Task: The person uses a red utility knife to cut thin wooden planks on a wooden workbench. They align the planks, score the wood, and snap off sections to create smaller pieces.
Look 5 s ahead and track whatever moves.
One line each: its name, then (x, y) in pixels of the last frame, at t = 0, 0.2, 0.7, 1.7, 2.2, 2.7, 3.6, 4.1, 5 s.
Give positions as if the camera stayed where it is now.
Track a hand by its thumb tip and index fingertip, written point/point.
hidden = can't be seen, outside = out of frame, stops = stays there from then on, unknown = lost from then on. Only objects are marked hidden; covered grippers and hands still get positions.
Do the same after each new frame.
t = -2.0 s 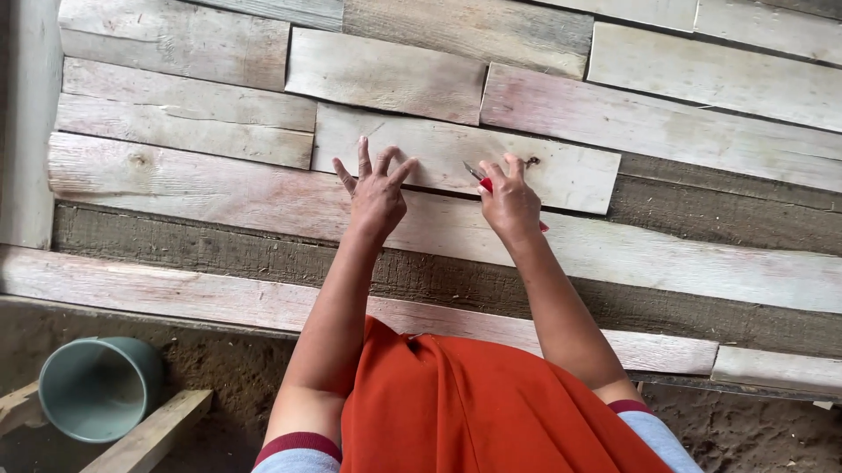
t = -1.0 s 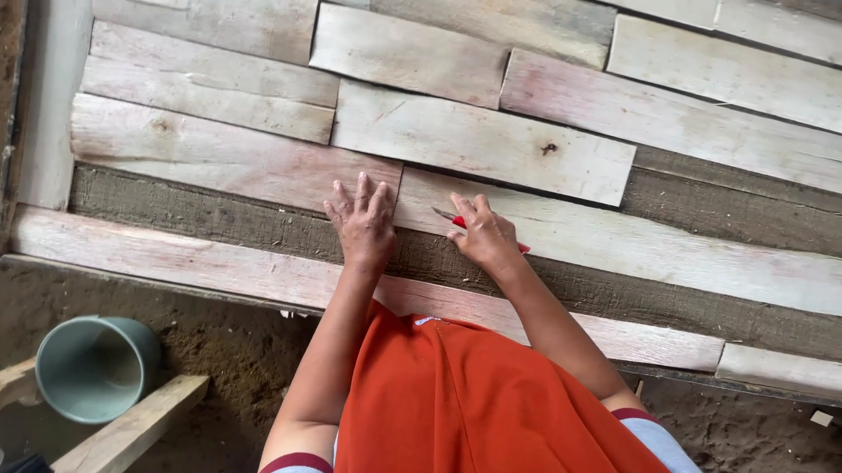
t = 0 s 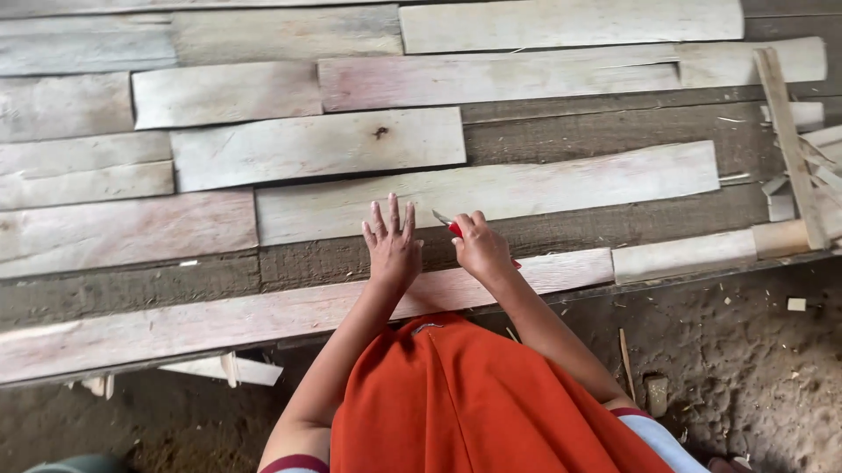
red utility knife: (474, 239) (492, 231) (538, 195) (540, 186) stops
left hand: (421, 247)/(410, 206) (440, 254)/(421, 211) (487, 229)/(449, 192) stops
right hand: (455, 244)/(456, 227) (475, 234)/(471, 219) (522, 229)/(496, 183) (530, 214)/(499, 177) (529, 210)/(501, 176) stops

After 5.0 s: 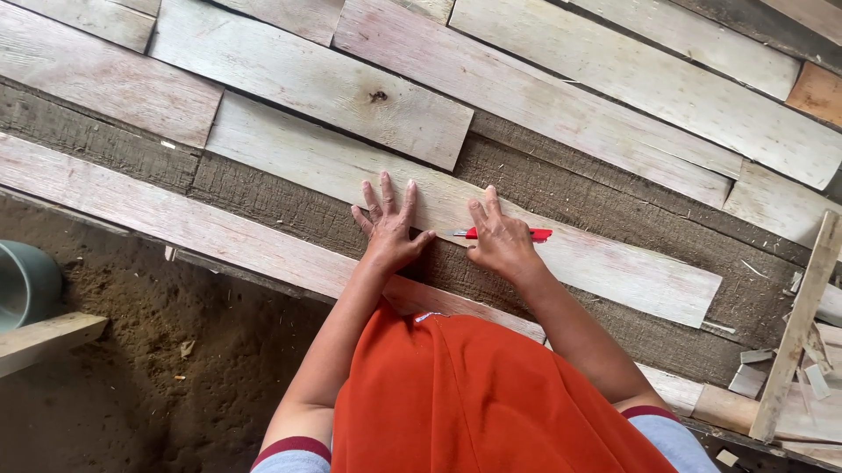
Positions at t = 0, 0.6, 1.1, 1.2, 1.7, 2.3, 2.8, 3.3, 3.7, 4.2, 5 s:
red utility knife: (503, 234) (505, 224) (522, 262) (528, 270) (536, 295) (571, 344) (629, 363) (705, 356) (656, 314) (564, 284) (782, 396)
wooden straightedge slat: (797, 325) (797, 325) (797, 325) (797, 325) (797, 325) (797, 325) (797, 325) (797, 325) (797, 325) (797, 325) (805, 305)
right hand: (475, 251)/(473, 206) (474, 238)/(476, 201) (499, 268)/(500, 227) (507, 275)/(505, 235) (524, 299)/(515, 255) (558, 336)/(554, 316) (617, 358)/(614, 341) (687, 347)/(695, 327) (644, 306)/(645, 287) (554, 284)/(549, 255) (762, 368)/(788, 367)

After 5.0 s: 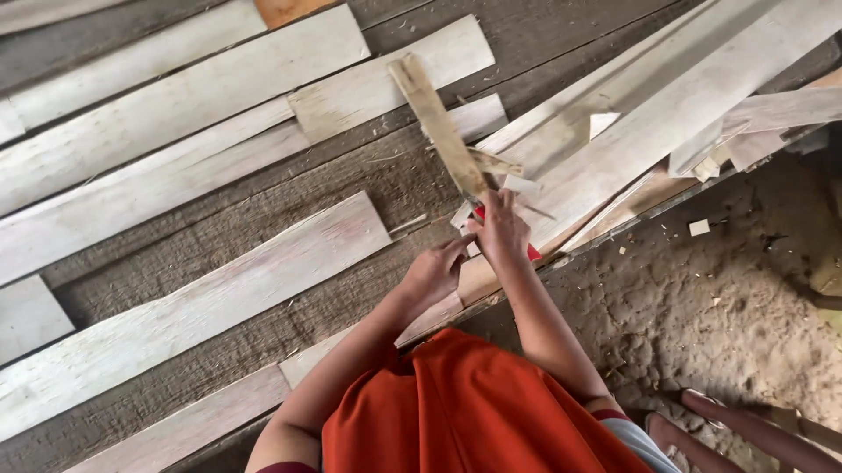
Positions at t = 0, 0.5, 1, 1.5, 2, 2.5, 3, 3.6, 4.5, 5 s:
red utility knife: (503, 230) (453, 215) (201, 350) (230, 320) (160, 348) (170, 337) (191, 322) (178, 313) (121, 370) (144, 371)
long pale veneer strip: (178, 325) (178, 325) (178, 325) (155, 332) (145, 340) stops
wooden straightedge slat: (450, 147) (414, 139) (145, 266) (222, 226) (236, 236) (236, 236) (236, 236) (178, 239) (69, 289) (69, 293)
left hand: (465, 257)/(477, 236) (411, 239)/(403, 208) (137, 350)/(130, 324) (141, 358)/(135, 328) (145, 358)/(128, 328) (147, 354)/(125, 322) (142, 354)/(123, 323) (132, 364)/(122, 324) (74, 369)/(38, 338) (113, 371)/(80, 333)
right hand: (470, 224)/(484, 205) (428, 216)/(438, 204) (182, 358)/(183, 340) (210, 326)/(221, 309) (143, 355)/(118, 317) (148, 339)/(146, 294) (173, 319)/(170, 282) (151, 328)/(176, 277) (83, 381)/(103, 328) (118, 377)/(126, 330)

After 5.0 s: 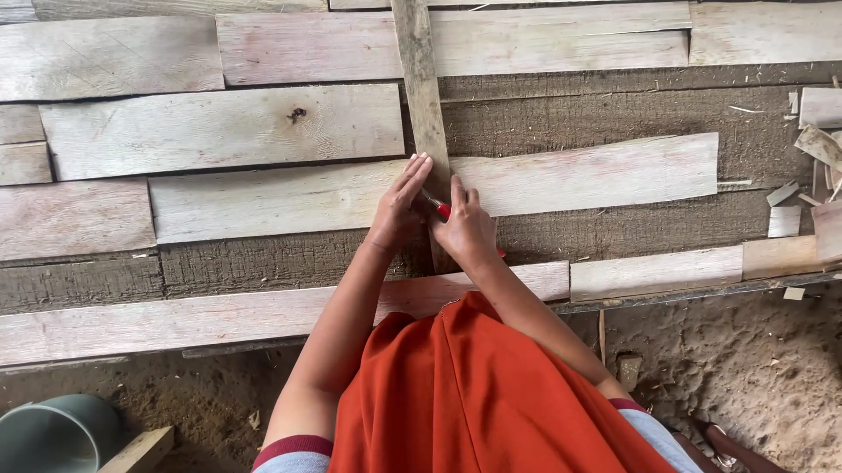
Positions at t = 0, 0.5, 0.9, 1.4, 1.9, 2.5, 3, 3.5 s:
red utility knife: (460, 223) (475, 223) (472, 224) (476, 217) (479, 209) (460, 210) (467, 246) (479, 279)
left hand: (414, 211)/(430, 162) (436, 203)/(441, 169) (444, 213)/(439, 167) (442, 212)/(440, 169) (440, 226)/(436, 170) (442, 228)/(438, 168) (440, 224)/(438, 169) (440, 220)/(439, 162)
right hand: (436, 219)/(455, 178) (464, 220)/(470, 197) (463, 228)/(461, 218) (460, 220)/(461, 210) (473, 187)/(472, 181) (448, 181)/(456, 177) (457, 222)/(459, 216) (465, 248)/(469, 241)

